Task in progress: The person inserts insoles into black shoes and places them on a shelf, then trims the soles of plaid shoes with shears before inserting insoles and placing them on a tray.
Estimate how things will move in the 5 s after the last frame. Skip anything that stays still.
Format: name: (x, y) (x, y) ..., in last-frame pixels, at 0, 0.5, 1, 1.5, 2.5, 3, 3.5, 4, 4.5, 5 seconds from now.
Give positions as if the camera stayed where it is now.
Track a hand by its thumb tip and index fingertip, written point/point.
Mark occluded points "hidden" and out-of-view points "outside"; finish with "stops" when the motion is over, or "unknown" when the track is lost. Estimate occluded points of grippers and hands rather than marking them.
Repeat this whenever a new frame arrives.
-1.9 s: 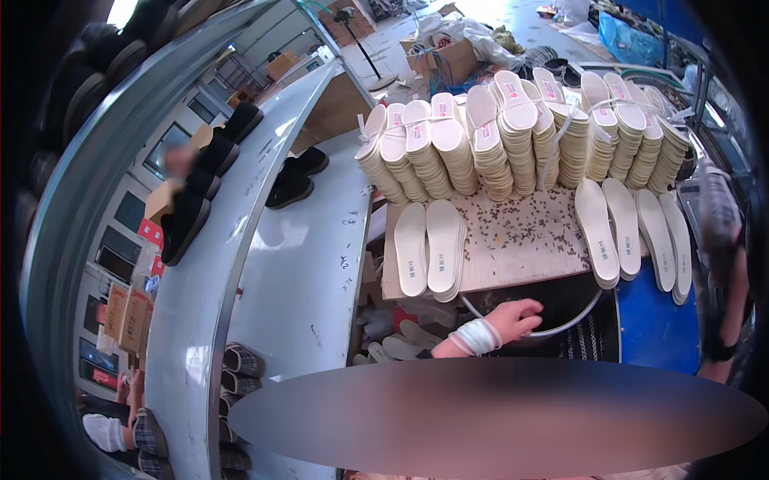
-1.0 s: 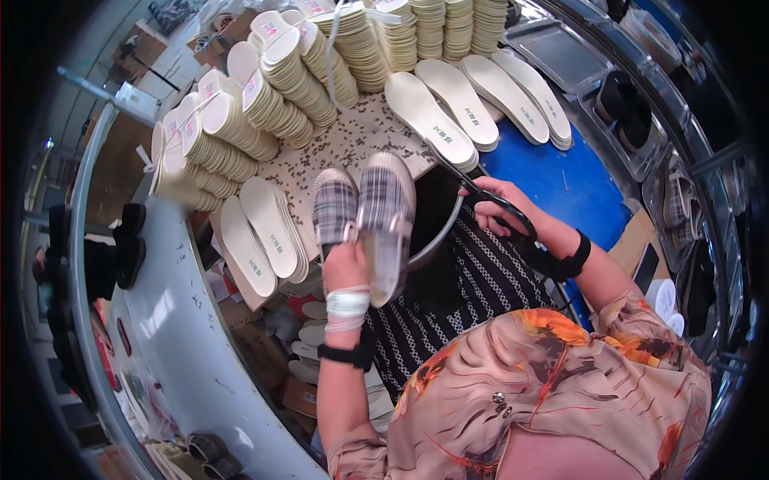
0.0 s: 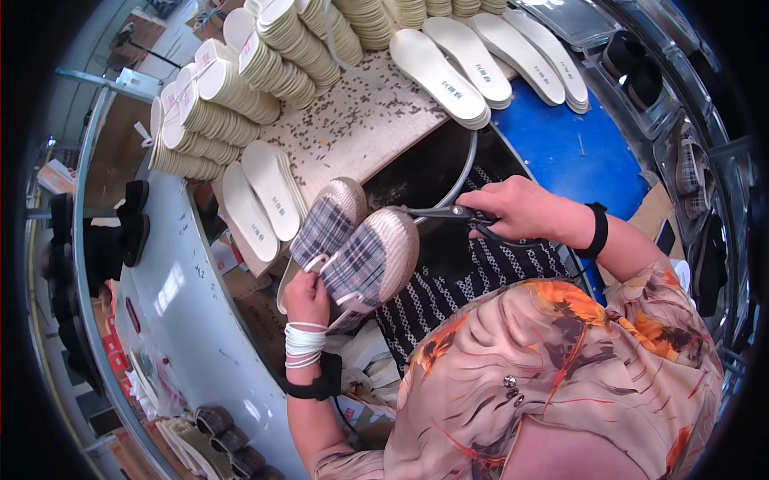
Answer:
black-handled shears: (466, 216) (428, 231) (418, 243) (436, 224) (509, 209) (577, 182) (520, 226) (475, 213) (570, 171) (599, 182)
pair of plaid shoes: (354, 246) (310, 253) (331, 245) (348, 230) (337, 204) (373, 175) stops
left hand: (319, 276)/(322, 266) (321, 246)/(343, 237) (324, 258)/(344, 245) (321, 237)/(343, 224) (309, 192)/(322, 192) (371, 202)/(359, 202) (416, 240)/(424, 244) (421, 247)/(427, 253) (406, 264)/(386, 218) (391, 238)/(380, 202)
right hand: (477, 243)/(464, 209) (444, 257)/(428, 218) (439, 262)/(420, 229) (448, 247)/(436, 220) (510, 227)/(508, 206) (565, 185)/(570, 174) (518, 242)/(510, 237) (468, 238)/(469, 232) (571, 176)/(563, 177) (600, 196)/(603, 180)

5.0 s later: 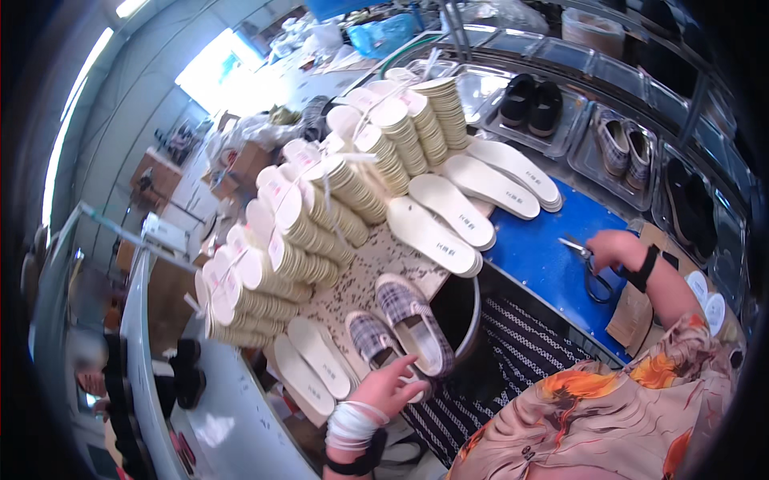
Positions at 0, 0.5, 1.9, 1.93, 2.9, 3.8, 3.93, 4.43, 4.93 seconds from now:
pair of plaid shoes: (400, 334) (400, 334) (400, 334) (400, 334) (400, 334) (399, 340) (387, 359) outside hidden
pair of plaid shoes: (624, 150) (624, 150) (624, 150) (624, 150) (624, 150) hidden hidden hidden (573, 103)
white insole with pink label: hidden (377, 129) (386, 419) (377, 421) (399, 386) (405, 359) (388, 373) hidden hidden
white insole with pink label: hidden hidden (497, 428) (485, 423) (415, 369) (427, 330) (413, 346) hidden hidden
left hand: (424, 385)/(411, 358) (406, 147)/(393, 142) (384, 440)/(394, 421) (367, 439)/(376, 423) (431, 413)/(426, 402) (455, 356)/(428, 346) (442, 362)/(426, 369) outside (355, 415)/(343, 404)
right hand: (598, 275)/(597, 258) (555, 173)/(556, 168) (506, 423)/(475, 412) (492, 416)/(462, 406) (446, 405)/(430, 400) (451, 333)/(445, 325) (460, 323)/(450, 314) (486, 343)/(466, 332) (555, 119)/(556, 110)

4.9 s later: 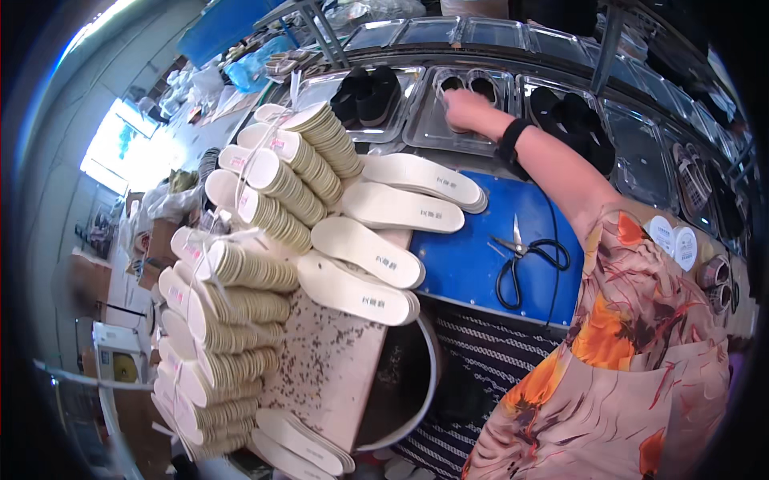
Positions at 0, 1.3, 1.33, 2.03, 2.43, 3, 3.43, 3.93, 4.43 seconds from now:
black-handled shears: (524, 258) (516, 274) (515, 266) (526, 259) (421, 418) (436, 423) (443, 410) (427, 445) (423, 448)
pair of plaid shoes: (466, 91) (401, 438) (405, 438) (386, 464) outside outside (381, 474) outside (367, 473)
left hand: outside (387, 438)/(377, 440) (396, 429)/(381, 432) (395, 456)/(386, 450) outside outside outside/(371, 473) outside/(399, 470) outside/(388, 472)
right hand: (448, 114)/(447, 103) (515, 294)/(515, 275) (533, 270)/(537, 251) (533, 270)/(515, 245) (432, 428)/(415, 416) (463, 428)/(434, 411) (463, 414)/(441, 400) (445, 434)/(426, 427) (443, 445)/(420, 432)

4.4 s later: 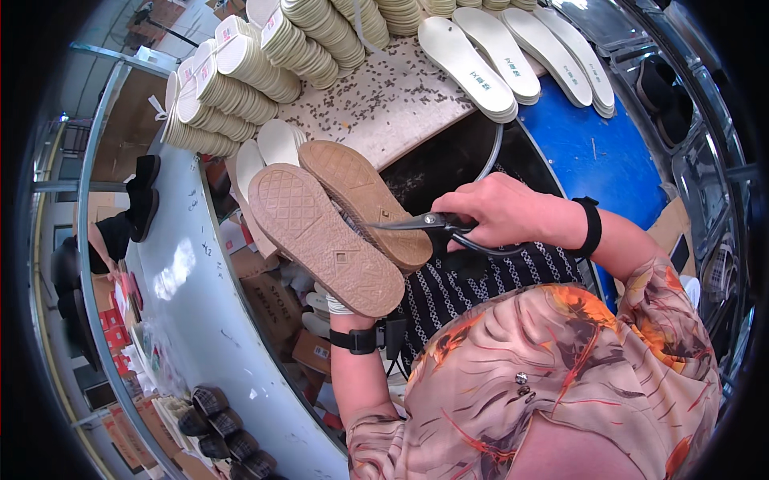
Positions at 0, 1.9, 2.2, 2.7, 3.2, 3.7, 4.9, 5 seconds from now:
black-handled shears: (442, 223) hidden (637, 180) stops
pair of plaid shoes: (342, 224) (396, 159) (396, 159) (396, 159) (396, 159) (396, 159) (369, 193) (359, 248)
white insole with pink label: hidden outside outside (353, 282) (378, 182) (386, 219) (356, 194) (334, 230)
white insole with pink label: hidden hidden (656, 29) (544, 263) (452, 209) (429, 213) (418, 186) (403, 226)
left hand: (333, 266)/(353, 250) outside outside (326, 284)/(343, 268) (394, 218)/(381, 207) (406, 282)/(406, 257) (388, 187)/(387, 186) (358, 235)/(359, 233)

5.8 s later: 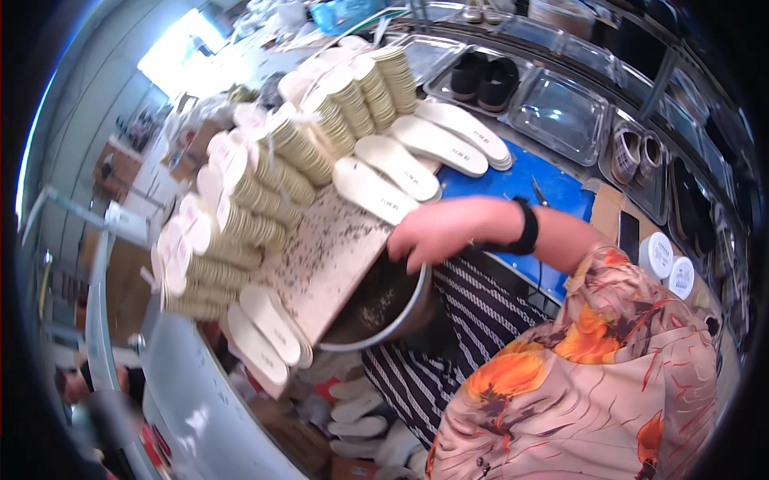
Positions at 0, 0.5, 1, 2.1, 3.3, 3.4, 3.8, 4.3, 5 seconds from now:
black-handled shears: (541, 196) (541, 196) (541, 196) (553, 211) (409, 317) (412, 308) (558, 218) (552, 216) (552, 216)
pair of black shoes: (483, 79) (472, 69) (388, 116) (357, 304) (343, 369) (343, 362) (317, 364) (331, 348) (347, 308)
left hand: outside (396, 314)/(391, 302) (364, 312)/(346, 296) (365, 326)/(359, 334) (335, 394)/(328, 382) (330, 394)/(324, 384) (353, 380)/(348, 369) (355, 371)/(355, 356) (343, 334)/(336, 329)
right hand: (418, 259)/(407, 248) (462, 88)/(470, 84) (446, 177)/(456, 169) (554, 207)/(553, 196) (443, 329)/(420, 306) (440, 321)/(423, 300) (555, 215)/(566, 205) (427, 316)/(410, 296) (502, 218)/(506, 203)

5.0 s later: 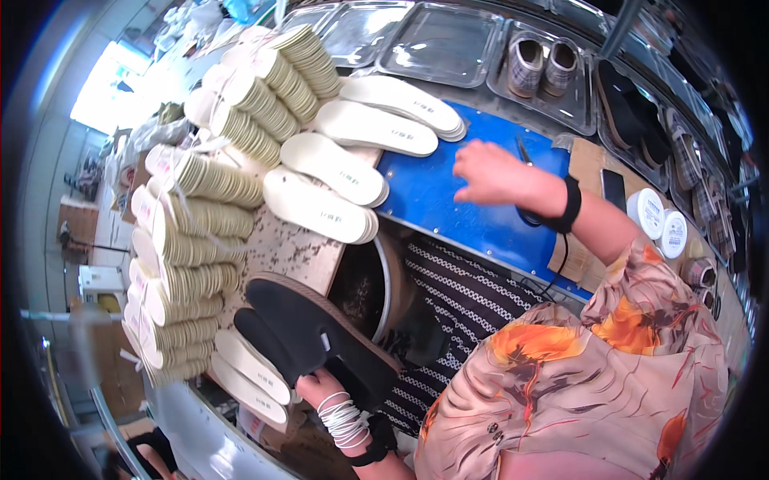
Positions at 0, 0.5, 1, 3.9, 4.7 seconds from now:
pair of black shoes: (312, 340) (295, 315) (295, 315) (313, 313) hidden
white insole with green print: (376, 127) (380, 128) (361, 131) (311, 344) hidden
white insole with green print: (402, 102) (408, 100) (390, 102) (352, 342) hidden
left hand: (318, 363)/(310, 358) (437, 172)/(409, 151) (416, 132)/(411, 133) (317, 347)/(314, 348) (161, 407)/(158, 402)
right hand: (456, 200)/(458, 178) (454, 137)/(438, 116) (449, 129)/(440, 119) (344, 344)/(332, 332) (395, 181)/(390, 176)

